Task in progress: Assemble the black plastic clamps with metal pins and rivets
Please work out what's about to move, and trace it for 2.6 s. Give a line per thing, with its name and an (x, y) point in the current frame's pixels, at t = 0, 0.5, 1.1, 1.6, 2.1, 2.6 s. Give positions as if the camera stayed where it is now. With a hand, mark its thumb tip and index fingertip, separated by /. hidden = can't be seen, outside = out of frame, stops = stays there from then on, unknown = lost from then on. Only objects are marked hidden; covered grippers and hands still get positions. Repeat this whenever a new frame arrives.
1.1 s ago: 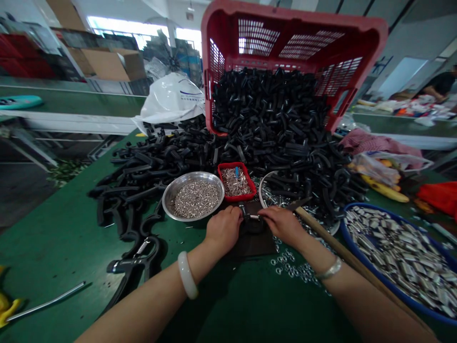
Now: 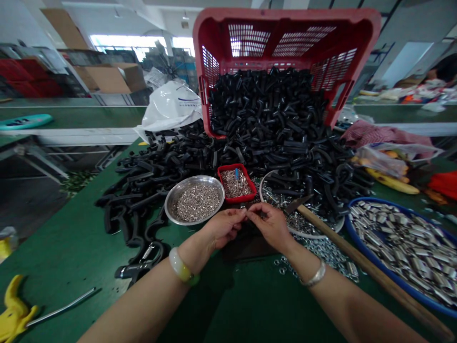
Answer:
black plastic clamp with spring: (248, 225) (243, 222) (244, 224) (241, 221) (239, 223) (245, 224)
left hand: (250, 210)/(246, 216) (238, 214)/(239, 210) (239, 217)/(245, 204) (235, 213)/(238, 213) (232, 216)/(235, 211) (241, 215)/(246, 199)
right hand: (249, 212)/(249, 213) (251, 220)/(249, 221) (253, 223)/(250, 225) (250, 221)/(249, 221) (247, 218)/(249, 220) (253, 217)/(252, 217)

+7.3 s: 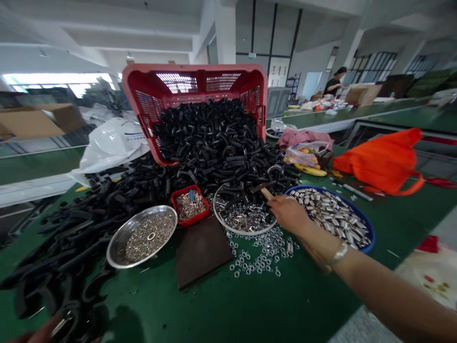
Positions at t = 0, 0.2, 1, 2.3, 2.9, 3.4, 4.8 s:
black plastic clamp handle: hidden (196, 278) (230, 230) (217, 255) (210, 257) (210, 262) (202, 262)
small metal spring: hidden hidden hidden (233, 230) (224, 230) (213, 229) (205, 235)
right hand: (273, 208)/(264, 202) (252, 199)/(243, 195) unknown

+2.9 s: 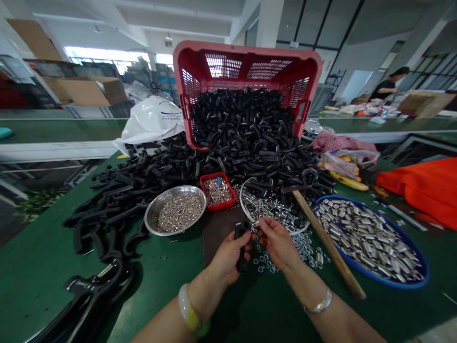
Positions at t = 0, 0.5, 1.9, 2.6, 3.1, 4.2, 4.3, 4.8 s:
black plastic clamp handle: (241, 247) (241, 252) (230, 250) (239, 251) (236, 247) (221, 238) (218, 234) (215, 237)
small metal spring: (257, 224) (249, 221) (235, 225) (244, 226) (237, 223) (220, 215) (216, 212) (216, 210)
small metal ring: hidden hidden (287, 225) (251, 228) (247, 226) hidden hidden (219, 217)
left hand: (252, 231)/(248, 233) (247, 238)/(249, 242) (232, 227)/(237, 234) (242, 228)/(248, 237) (237, 224)/(245, 232) (226, 214)/(228, 222) (222, 210)/(226, 217) (214, 214)/(220, 220)
right hand: (260, 221)/(260, 221) (253, 218)/(251, 213) (286, 229)/(283, 229) (259, 224)/(249, 224) (252, 225)/(246, 220) (241, 211)/(243, 206) (253, 194)/(255, 191) (249, 177)/(247, 175)

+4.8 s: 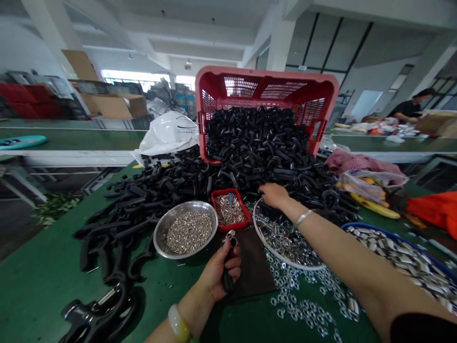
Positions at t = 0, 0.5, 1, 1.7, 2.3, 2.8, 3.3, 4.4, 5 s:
black plastic clamp handle: (228, 266) (226, 264) (231, 264) (232, 264) (231, 269) (250, 277) (241, 277) (240, 267) (240, 262)
small metal spring: (231, 233) (230, 233) (233, 233) (233, 234) (232, 236) (251, 241) (242, 239) (233, 239) (238, 239)
small metal ring: (233, 242) (232, 241) (233, 242) (234, 244) (234, 246) (255, 250) hidden hidden hidden
metal pin: hidden hidden hidden hidden hidden (277, 244) (251, 263) (241, 252) (245, 256)
left hand: (229, 239)/(234, 246) (225, 239)/(232, 246) (227, 239)/(233, 246) (229, 240)/(233, 247) (230, 242)/(234, 249) (248, 245)/(252, 255) (245, 264)/(247, 265) (246, 246)/(240, 254) (257, 263)/(246, 258)
right hand: (265, 196)/(261, 194) (253, 195)/(251, 192) (239, 215)/(238, 212) (312, 223)/(307, 225) (309, 219)/(306, 218) (295, 244)/(290, 230) (261, 280)/(254, 267) (250, 246)/(252, 261) (255, 243)/(250, 274)

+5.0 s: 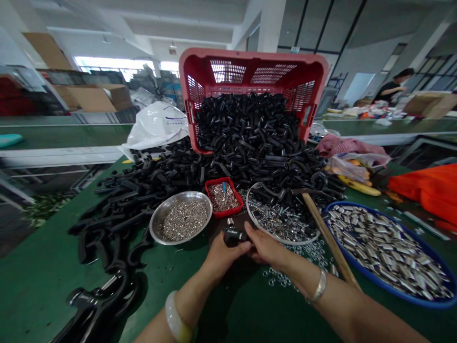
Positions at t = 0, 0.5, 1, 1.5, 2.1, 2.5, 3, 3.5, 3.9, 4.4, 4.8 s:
wooden-handled hammer: (329, 238) (329, 238) (329, 235) (331, 233) (308, 239) (294, 243) (293, 243) (293, 251) (283, 247) (306, 239) (322, 229)
black plastic clamp handle: (231, 240) (234, 248) (226, 240) (226, 240) (226, 240) (226, 240) (226, 240) (231, 242) (228, 242) (227, 244) (243, 251)
small metal spring: (231, 222) (237, 230) (242, 237) (242, 237) (242, 237) (242, 237) (242, 237) (244, 236) (243, 235) (241, 234) (244, 230)
metal pin: (236, 235) (239, 247) (234, 240) (234, 240) (234, 240) (234, 240) (234, 240) (236, 239) (234, 237) (233, 239) (253, 242)
left hand: (249, 241)/(239, 238) (241, 264)/(233, 240) (227, 207)/(223, 206) (225, 198)/(223, 198) (230, 208)/(223, 209) (233, 227)/(227, 226) (235, 227)/(228, 226) (244, 255)/(227, 228) (238, 252)/(224, 234) (239, 251)/(225, 234) (263, 264)/(240, 236)
right hand: (246, 224)/(243, 252) (245, 240)/(245, 238) (326, 245)/(331, 237) (325, 238)/(326, 228) (304, 254)/(306, 235) (298, 267)/(296, 242) (301, 275)/(299, 246) (303, 282)/(297, 252) (305, 284)/(288, 254) (319, 262)/(311, 238) (258, 225)/(250, 226)

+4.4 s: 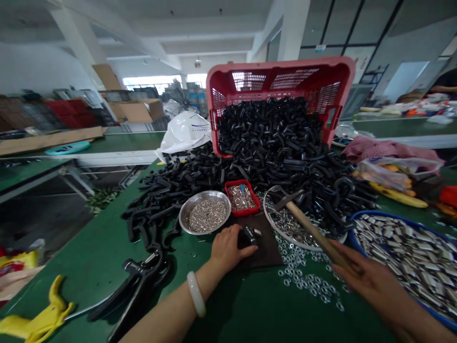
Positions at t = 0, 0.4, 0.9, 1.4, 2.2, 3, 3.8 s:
wooden-handled hammer: (323, 242) (340, 233) stops
black plastic clamp handle: (244, 237) (261, 241) (251, 242) (250, 237) (262, 231) (257, 237) (258, 238)
black plastic clamp jaw: hidden hidden hidden (214, 234) (244, 226) (242, 223) (246, 233)
small metal spring: (257, 232) (260, 228) (265, 224) (259, 217) (269, 215) (264, 218) (260, 226)
metal pin: (250, 234) (270, 236) (261, 240) hidden hidden hidden hidden
left hand: (255, 247)/(242, 230) (277, 258)/(257, 232) (178, 208)/(182, 201) (218, 203)/(225, 217) (252, 205)/(256, 217) (252, 208)/(257, 214) (254, 212)/(259, 232)
right hand: (338, 266)/(329, 242) (273, 223)/(266, 224) (258, 224)/(258, 230) (252, 220)/(251, 220) (260, 213)/(259, 216) (258, 218)/(260, 222) (255, 224)/(256, 226)

